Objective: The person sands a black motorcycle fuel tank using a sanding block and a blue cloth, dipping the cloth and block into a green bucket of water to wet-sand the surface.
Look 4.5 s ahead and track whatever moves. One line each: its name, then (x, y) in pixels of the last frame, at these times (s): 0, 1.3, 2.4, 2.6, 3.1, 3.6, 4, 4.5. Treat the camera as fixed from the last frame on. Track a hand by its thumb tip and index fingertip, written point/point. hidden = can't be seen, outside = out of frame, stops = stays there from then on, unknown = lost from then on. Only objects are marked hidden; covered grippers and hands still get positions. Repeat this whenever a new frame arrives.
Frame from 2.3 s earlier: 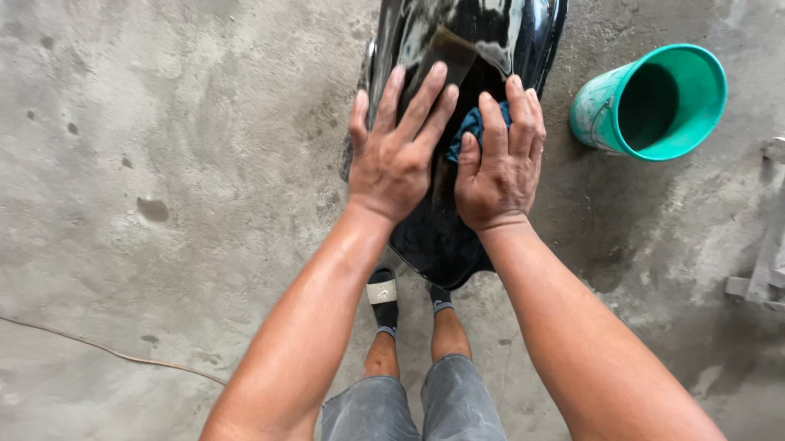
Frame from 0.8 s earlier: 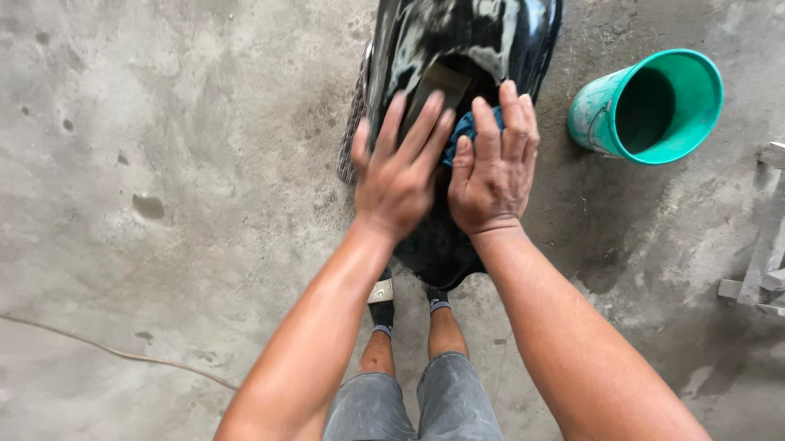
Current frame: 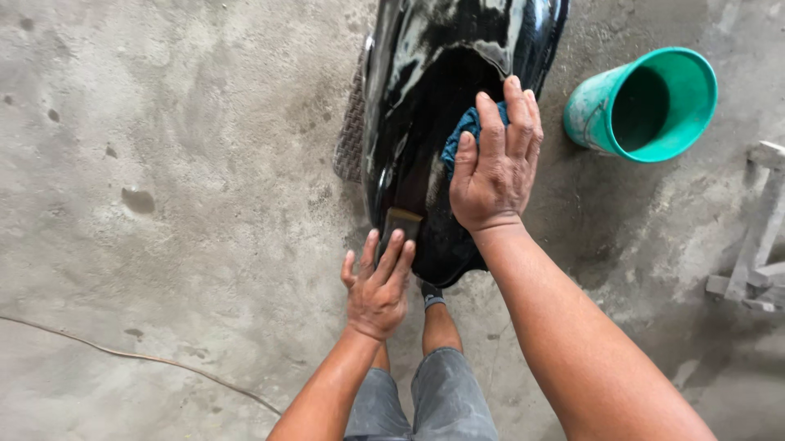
dark sanding block: (400, 230) (436, 96) (445, 95) (403, 239) (409, 215) (418, 182) (415, 229) (424, 192)
left hand: (404, 264)/(413, 234) (426, 167)/(439, 130) (429, 165)/(446, 128) (411, 274)/(414, 244) (417, 258)/(419, 228) (432, 227)/(430, 190) (420, 257)/(405, 215) (423, 190)/(410, 189)

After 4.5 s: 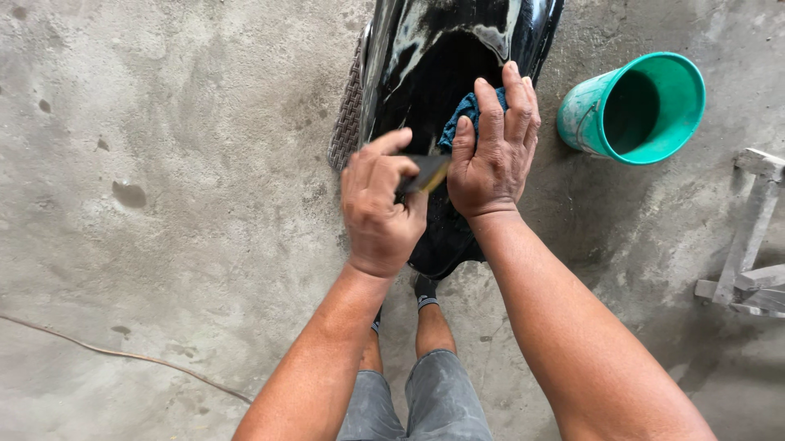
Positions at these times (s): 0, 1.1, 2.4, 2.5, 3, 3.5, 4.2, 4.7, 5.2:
dark sanding block: (422, 173) (406, 227) (407, 184) (396, 214) (394, 212) (387, 215) (412, 111) (418, 126) (390, 149)
left hand: (421, 172)/(408, 168) (430, 273)/(410, 230) (412, 231)/(409, 194) (409, 249)/(405, 211) (404, 243)/(403, 208) (400, 246)/(393, 210) (427, 169)/(418, 127) (420, 188)/(416, 150) (405, 196)/(396, 159)

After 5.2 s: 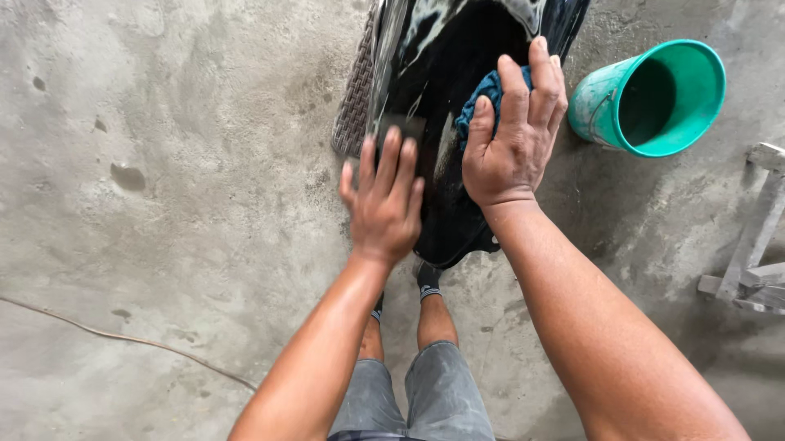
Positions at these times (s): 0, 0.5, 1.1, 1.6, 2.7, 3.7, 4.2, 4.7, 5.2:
dark sanding block: (401, 136) (408, 171) (386, 179) (390, 192) (402, 248) (407, 255) (403, 244) (396, 244) (405, 252)
left hand: (416, 186)/(407, 146) (416, 216)/(410, 181) (401, 219)/(394, 190) (403, 225)/(389, 195) (426, 266)/(399, 238) (453, 273)/(395, 241) (450, 264)/(391, 234) (439, 261)/(379, 231) (451, 270)/(389, 241)

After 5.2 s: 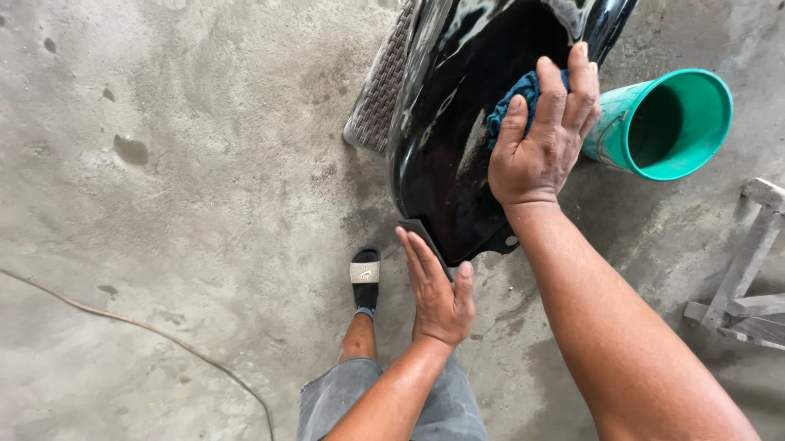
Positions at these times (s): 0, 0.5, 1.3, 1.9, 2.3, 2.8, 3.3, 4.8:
dark sanding block: (423, 241) (425, 229) (400, 135) (406, 186) (397, 171) (387, 153) (393, 202) (461, 132)
left hand: (468, 263)/(407, 230) (473, 261)/(419, 221) (442, 174)/(390, 130) (450, 220)/(396, 178) (418, 158)/(372, 135) (434, 182)/(373, 156) (442, 217)/(375, 193) (477, 211)/(460, 151)
right hand: (520, 98)/(543, 61) (507, 101)/(541, 62) (507, 100)/(541, 62) (507, 103)/(542, 63) (506, 105)/(539, 67) (506, 102)/(538, 63) (507, 101)/(539, 69) (512, 104)/(539, 68)

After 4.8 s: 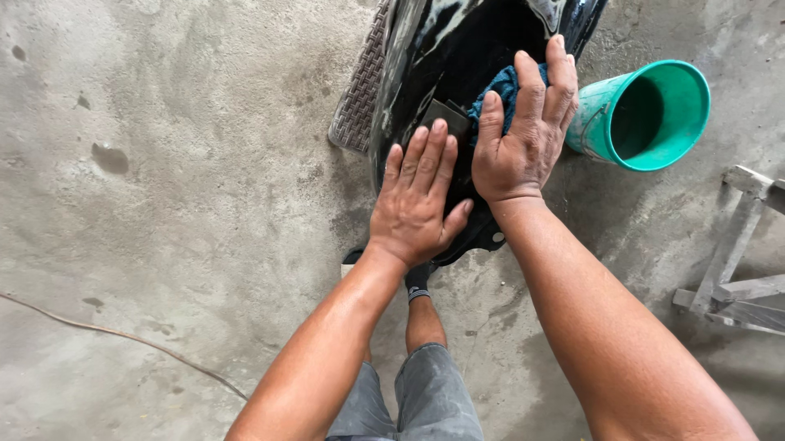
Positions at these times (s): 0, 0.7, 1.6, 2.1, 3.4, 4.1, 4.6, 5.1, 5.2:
dark sanding block: (444, 125) (423, 232) (434, 236) (437, 219) (433, 237) (424, 161) (425, 197) (415, 224) (413, 214)
blue cloth: (500, 92) (497, 93) (497, 82) (498, 84) (496, 87) (497, 91) (498, 96) (468, 103) (466, 103)
left hand: (464, 205)/(444, 144) (452, 281)/(432, 227) (460, 292)/(443, 240) (456, 276)/(439, 226) (457, 289)/(438, 240) (461, 237)/(430, 183) (461, 264)/(430, 210) (455, 280)/(421, 229) (455, 270)/(420, 219)
right hand: (493, 94)/(518, 56) (492, 95)/(518, 55) (489, 90)/(513, 50) (492, 87)/(519, 48) (493, 87)/(518, 56) (493, 94)/(518, 56) (491, 98)/(516, 62) (464, 110)/(472, 68) (463, 108)/(472, 65)

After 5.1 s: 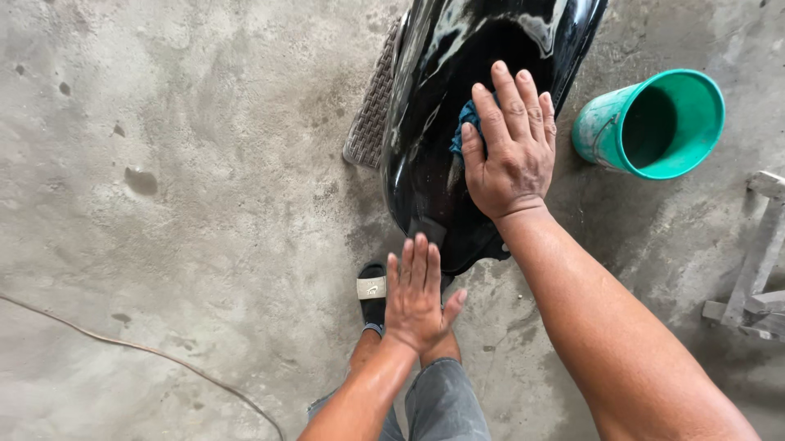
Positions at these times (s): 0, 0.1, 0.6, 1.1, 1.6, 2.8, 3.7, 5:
dark sanding block: (426, 235) (424, 226) (405, 169) (395, 152) (386, 149) (424, 206) (436, 193) (422, 210)
left hand: (466, 290)/(431, 240) (466, 280)/(430, 231) (453, 220)/(409, 177) (453, 210)/(404, 169) (444, 207)/(392, 172) (471, 259)/(433, 213) (478, 251)/(445, 202) (451, 265)/(425, 215)

